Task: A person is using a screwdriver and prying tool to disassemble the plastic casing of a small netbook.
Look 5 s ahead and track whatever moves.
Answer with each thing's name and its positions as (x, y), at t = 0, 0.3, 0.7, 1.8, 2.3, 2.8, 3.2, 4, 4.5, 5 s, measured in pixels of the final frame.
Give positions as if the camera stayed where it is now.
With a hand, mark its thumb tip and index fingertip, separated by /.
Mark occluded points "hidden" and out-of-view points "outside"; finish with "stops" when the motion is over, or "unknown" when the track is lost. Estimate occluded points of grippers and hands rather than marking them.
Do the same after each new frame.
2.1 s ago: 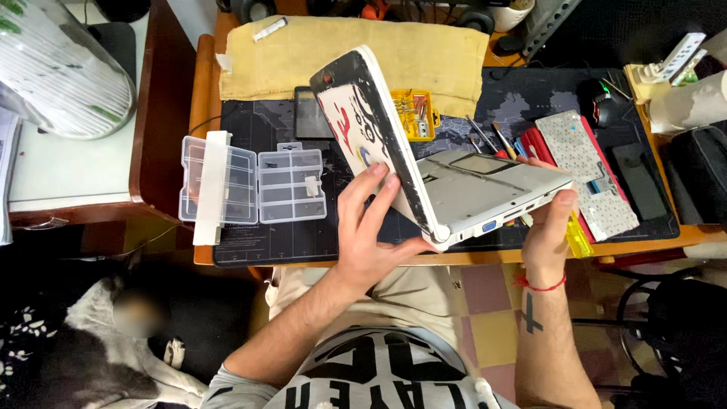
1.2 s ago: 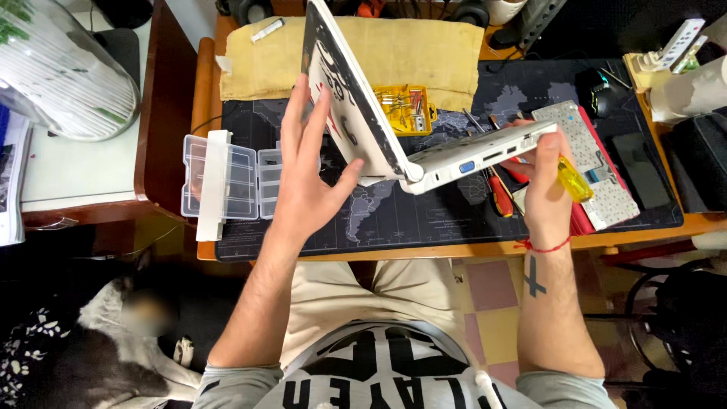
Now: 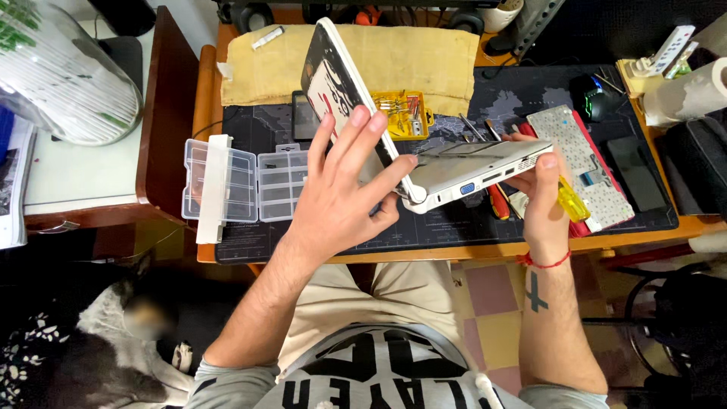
white netbook: (418, 165) (418, 169) (409, 173) (350, 187) (369, 191) (408, 177) (434, 180) (464, 196) (479, 192) (484, 179)
yellow-handled screwdriver with red collar: (565, 193) (564, 200) (554, 219) (484, 268) (513, 215) (550, 231) (574, 236) (556, 286) (512, 287) (494, 261)
left hand: (379, 181)/(410, 161) (381, 188)/(408, 172) (378, 192)/(405, 177) (318, 245)/(307, 228) (300, 225)/(308, 208) (323, 185)/(354, 179) (344, 166)/(389, 167) (360, 167)/(384, 179) (319, 161)/(372, 161) (325, 159)/(357, 147)
right hand: (547, 157)/(515, 140) (552, 163)/(516, 144) (539, 189)/(515, 162) (455, 283)/(460, 230) (500, 204)/(498, 174) (515, 206)/(548, 192) (534, 217)/(572, 199) (508, 254)/(537, 257) (473, 249)/(480, 260) (456, 213)/(460, 213)

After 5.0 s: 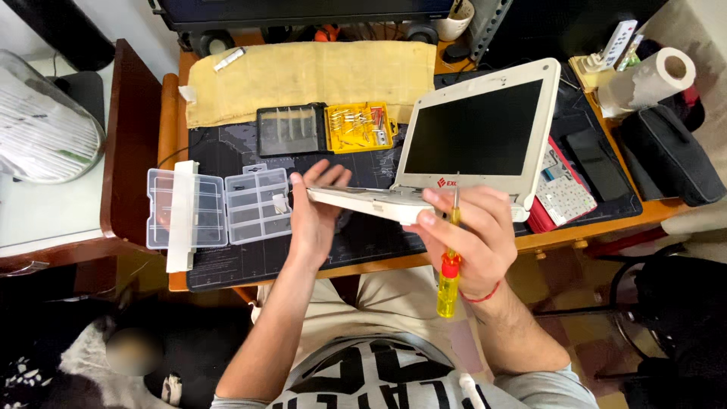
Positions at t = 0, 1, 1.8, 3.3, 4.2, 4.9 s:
white netbook: (443, 184) (420, 179) (409, 177) (410, 180) (401, 173) (404, 175)
yellow-handled screwdriver with red collar: (451, 265) (376, 262) (395, 247) (390, 253) (417, 228) (438, 216)
left hand: (290, 176)/(324, 161) (298, 201)/(302, 180) (335, 216)/(308, 213) (349, 220)/(306, 217) (350, 225)/(313, 226) (354, 230)/(321, 230)
right hand: (412, 221)/(415, 220) (350, 223)/(332, 219) (365, 217)/(367, 197) (362, 222)/(363, 205) (356, 228)/(345, 223) (371, 218)/(368, 219)

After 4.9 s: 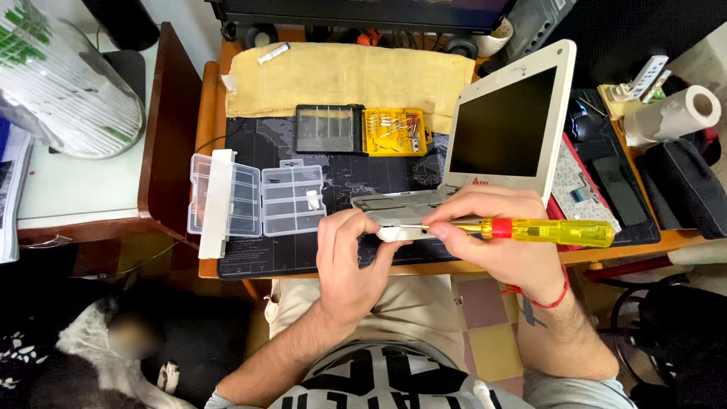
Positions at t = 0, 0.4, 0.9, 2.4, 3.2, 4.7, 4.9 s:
white netbook: (466, 185) (466, 180) (469, 187) (474, 191) (476, 182) (477, 194) (480, 192)
yellow-handled screwdriver with red collar: (503, 228) (493, 225) (476, 252) (454, 310) (532, 230) (471, 304) (457, 311)
right hand: (433, 224)/(430, 224) (426, 233)/(423, 230) (416, 245)/(412, 244) (412, 258)/(418, 253) (456, 228)/(455, 232) (426, 254)/(426, 250) (420, 258)/(423, 253)

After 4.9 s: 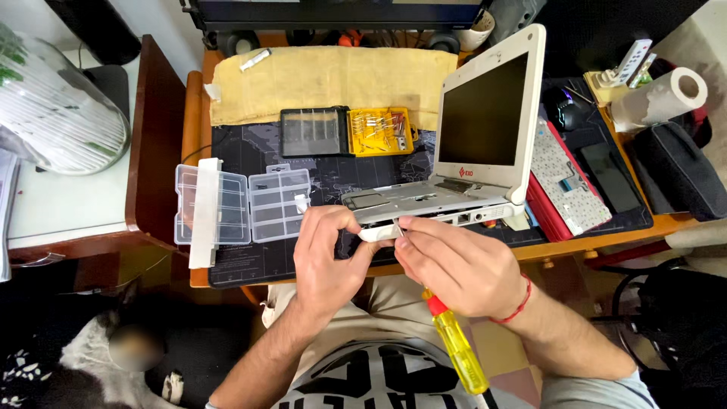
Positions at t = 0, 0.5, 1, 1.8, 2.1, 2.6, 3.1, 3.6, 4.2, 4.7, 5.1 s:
yellow-handled screwdriver with red collar: (437, 306) (492, 256) (499, 249) (541, 217) (533, 223) (513, 238) (488, 207) (470, 228) (481, 248) (457, 289) (468, 269)
left hand: (386, 232)/(355, 233) (389, 235)/(358, 235) (390, 238)/(360, 237) (383, 231)/(351, 227) (384, 232)/(351, 228) (384, 233)/(351, 228) (385, 234)/(354, 230) (382, 234)/(351, 231) (388, 236)/(358, 231) (385, 233)/(353, 229) (381, 228)/(349, 220)
right hand: (398, 255)/(402, 250) (429, 239)/(423, 241) (433, 238)/(427, 240) (466, 210)/(458, 216) (461, 218)/(454, 220) (439, 232)/(434, 232) (422, 215)/(415, 220) (405, 229)/(404, 231) (421, 240)/(412, 239) (414, 253)/(406, 247) (407, 237)/(403, 232)

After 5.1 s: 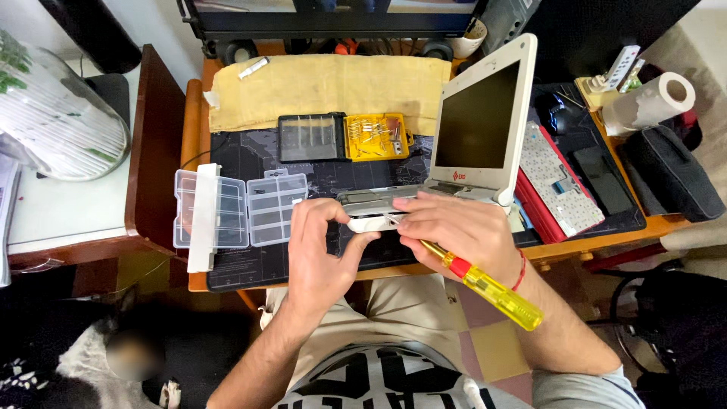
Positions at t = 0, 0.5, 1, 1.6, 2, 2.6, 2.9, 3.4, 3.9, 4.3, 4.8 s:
white netbook: (450, 187) (453, 183) (455, 178) (453, 186) (448, 178) (444, 170) (444, 187) (443, 191) stops
yellow-handled screwdriver with red collar: (461, 268) (467, 256) (458, 247) (458, 250) (432, 239) (478, 203) (461, 261) (438, 288) (527, 226) (511, 240) (475, 296)
left hand: (377, 230)/(345, 222) (383, 221)/(370, 210) (378, 208)/(370, 202) (379, 224)/(362, 212) (366, 218)/(346, 198) (374, 221)/(347, 205) stops
right hand: (402, 238)/(398, 233) (402, 227)/(400, 223) (400, 221)/(398, 217) (397, 231)/(392, 227) (374, 224)/(372, 219) (414, 206)/(410, 209) (408, 233)/(403, 229) (399, 238)/(395, 233) (456, 215)/(449, 219) (454, 224)/(446, 225) (438, 240)/(434, 236)

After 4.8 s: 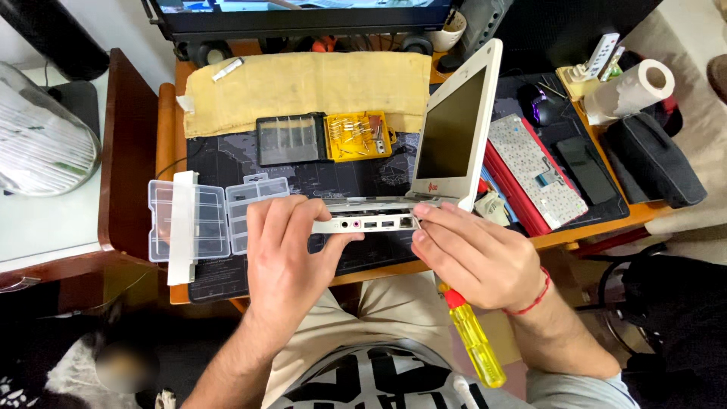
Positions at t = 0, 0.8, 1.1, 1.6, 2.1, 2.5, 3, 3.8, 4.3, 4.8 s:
yellow-handled screwdriver with red collar: (456, 300) (503, 246) (483, 277) (464, 288) (469, 291) (520, 228) (538, 237) (475, 291) (524, 240) (511, 268)
right hand: (417, 244)/(413, 240) (440, 224)/(441, 224) (433, 230)/(431, 224) (426, 235)/(427, 225) (430, 243)/(426, 235) (453, 213)/(444, 219) (473, 218)/(466, 223) (441, 238)/(439, 230) (461, 218)/(454, 219) (466, 254)/(446, 237)

